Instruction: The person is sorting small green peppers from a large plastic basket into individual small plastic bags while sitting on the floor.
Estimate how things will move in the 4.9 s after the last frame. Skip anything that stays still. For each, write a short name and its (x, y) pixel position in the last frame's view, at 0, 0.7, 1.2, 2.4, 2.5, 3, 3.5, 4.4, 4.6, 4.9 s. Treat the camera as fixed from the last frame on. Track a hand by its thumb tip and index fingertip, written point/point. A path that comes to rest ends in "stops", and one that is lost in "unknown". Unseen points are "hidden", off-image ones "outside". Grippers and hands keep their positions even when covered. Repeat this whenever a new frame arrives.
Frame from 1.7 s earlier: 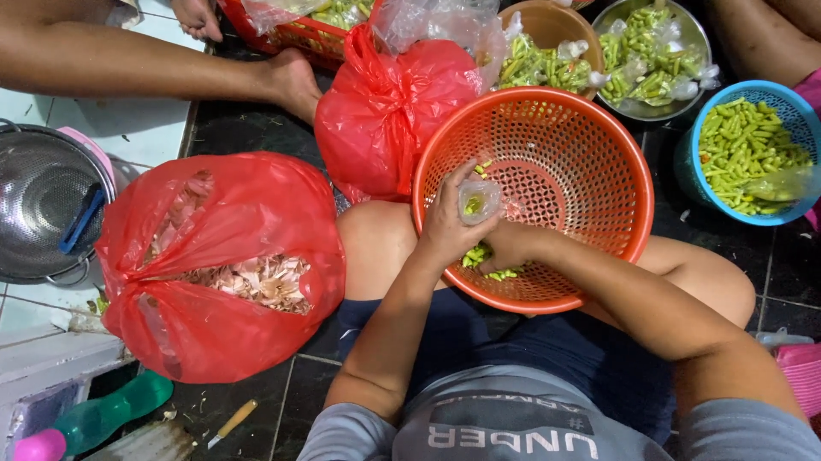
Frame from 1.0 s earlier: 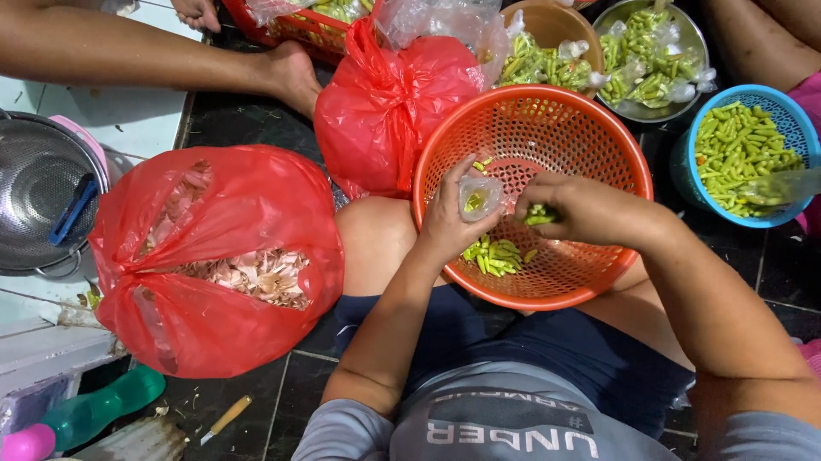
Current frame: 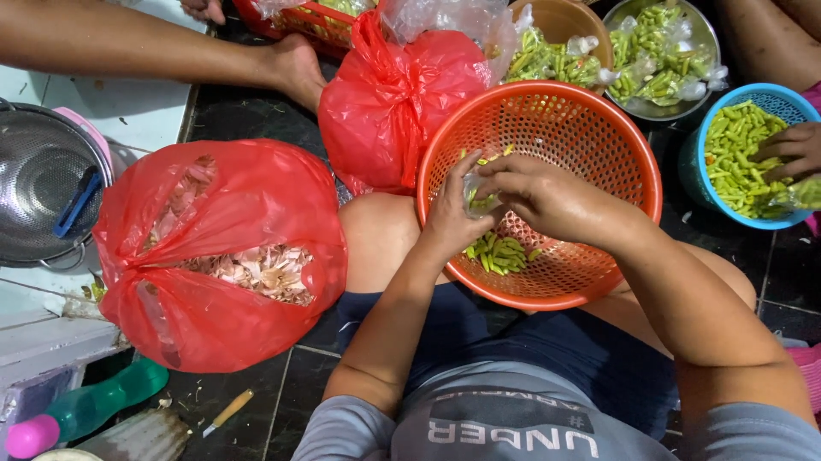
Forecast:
small clear plastic bag: (478, 196) (481, 193) (486, 202) (525, 188) (534, 182) (533, 191) (531, 188) (545, 189) (542, 181) (542, 193)
left hand: (500, 215)/(477, 152) (505, 208)/(461, 145) (454, 180)/(464, 163) (506, 224)/(494, 209) (505, 226)/(498, 208) (505, 228)/(498, 211) (509, 230)/(492, 203) (498, 238)/(506, 207) (496, 234)/(504, 197) (499, 240)/(506, 209)
right hand: (508, 202)/(484, 195) (506, 178)/(502, 171) (508, 182)/(497, 173) (604, 126)/(595, 119) (659, 94)/(656, 92) (604, 161)/(595, 139) (724, 106)/(696, 96) (727, 96)/(720, 96) (713, 106)/(716, 73) (709, 128)/(695, 111)

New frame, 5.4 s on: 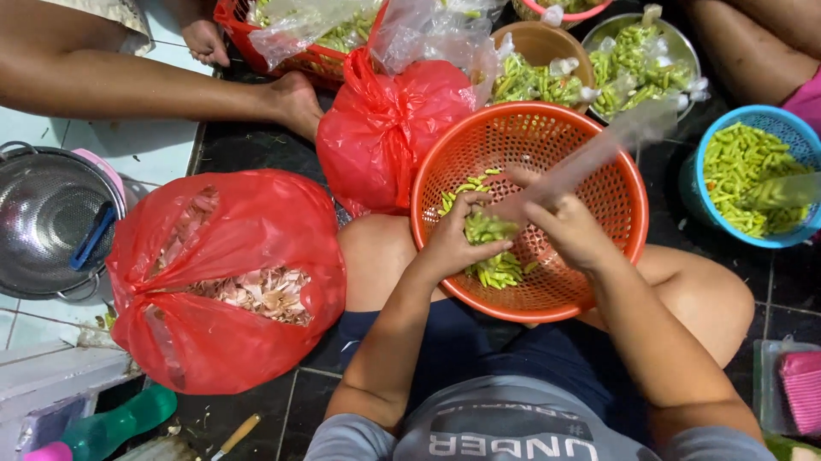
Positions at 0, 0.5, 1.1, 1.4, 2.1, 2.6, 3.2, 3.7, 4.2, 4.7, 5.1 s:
small clear plastic bag: (511, 213) (517, 229) (546, 259) (516, 300) (510, 251) (496, 256) (502, 250) (507, 244) (506, 228) (562, 66) (545, 69)
left hand: (508, 250)/(488, 199) (483, 206)/(516, 217) (510, 285)/(512, 274) (509, 302)/(525, 287) (493, 235)/(479, 209) (491, 230)/(476, 193) (503, 242)/(496, 204) (494, 239)/(487, 206) (502, 234)/(508, 204) (477, 220)/(475, 193) (447, 199)/(441, 179)
right hand: (521, 206)/(515, 174) (510, 220)/(502, 234) (520, 244)/(533, 256) (510, 256)/(505, 248) (505, 231)/(506, 225) (505, 249)/(502, 217) (500, 234)/(504, 220) (515, 251)/(506, 221) (507, 207)/(516, 192) (581, 47)/(591, 31) (499, 90)/(503, 91)

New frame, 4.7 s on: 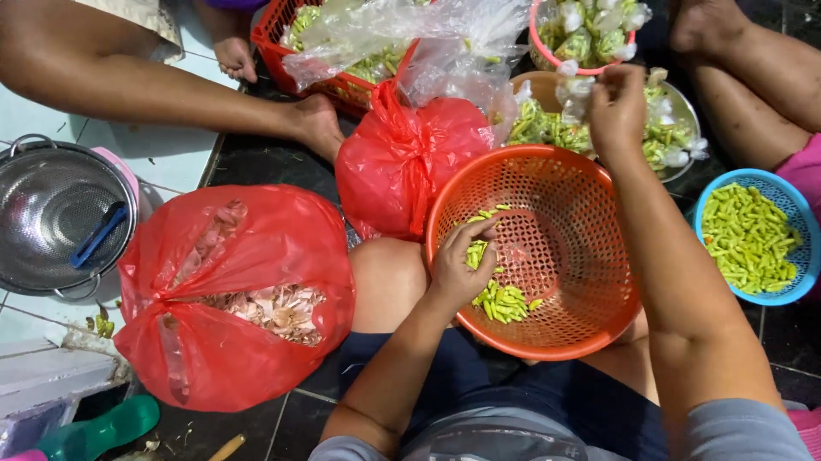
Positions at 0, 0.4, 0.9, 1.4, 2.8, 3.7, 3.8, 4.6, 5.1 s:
small clear plastic bag: (580, 105) (563, 104) stops
small clear plastic bag: hidden (511, 103) (483, 209) (498, 251) (504, 249) (522, 260) (520, 260) (521, 260) (526, 272)
left hand: (492, 245)/(493, 219) (462, 223)/(458, 202) (461, 222)/(479, 208) (485, 236)/(481, 220) (510, 272)/(503, 272) (501, 276)/(502, 256) (511, 288)/(511, 260) (505, 282)/(508, 264) (523, 323)/(546, 263)
right hand: (597, 89)/(608, 74) (514, 121)/(517, 121) (540, 248)/(533, 262) (567, 250)/(570, 233) (531, 281)/(536, 281) (522, 289)/(524, 277) (532, 285)/(535, 273) (532, 289)/(525, 288) (534, 287)/(536, 273)

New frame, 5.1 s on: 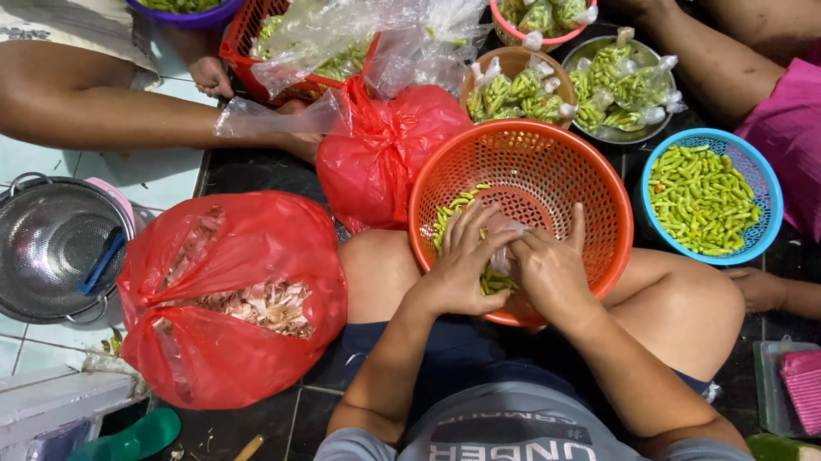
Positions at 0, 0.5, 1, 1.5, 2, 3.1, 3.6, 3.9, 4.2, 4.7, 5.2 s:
small clear plastic bag: (503, 243) (435, 177) (439, 183) (451, 196) (457, 189) (463, 194) (459, 190) (463, 195) stops
handful of green peppers: hidden hidden hidden (477, 251) (517, 184) (458, 192) (455, 192) hidden hidden hidden hidden
handful of green peppers: hidden hidden hidden hidden hidden hidden hidden hidden (494, 240) (474, 192) (460, 192)
left hand: (505, 293)/(516, 231) (472, 184)/(424, 142) (467, 195)/(421, 151) (476, 207)/(444, 166) (475, 207)/(453, 161) (480, 206)/(456, 158) (481, 204)/(449, 150) (479, 211)/(461, 146) (479, 220)/(470, 158) (475, 222)/(468, 157) (479, 214)/(463, 146)
right hand: (516, 258)/(515, 244) (494, 194)/(483, 181) (431, 248)/(443, 204) (471, 261)/(464, 239) (509, 205)/(505, 189) (494, 166)/(494, 161) (463, 238)/(471, 210) (485, 274)/(473, 250) (500, 260)/(486, 246) (470, 212)/(473, 204) (482, 185)/(453, 181)

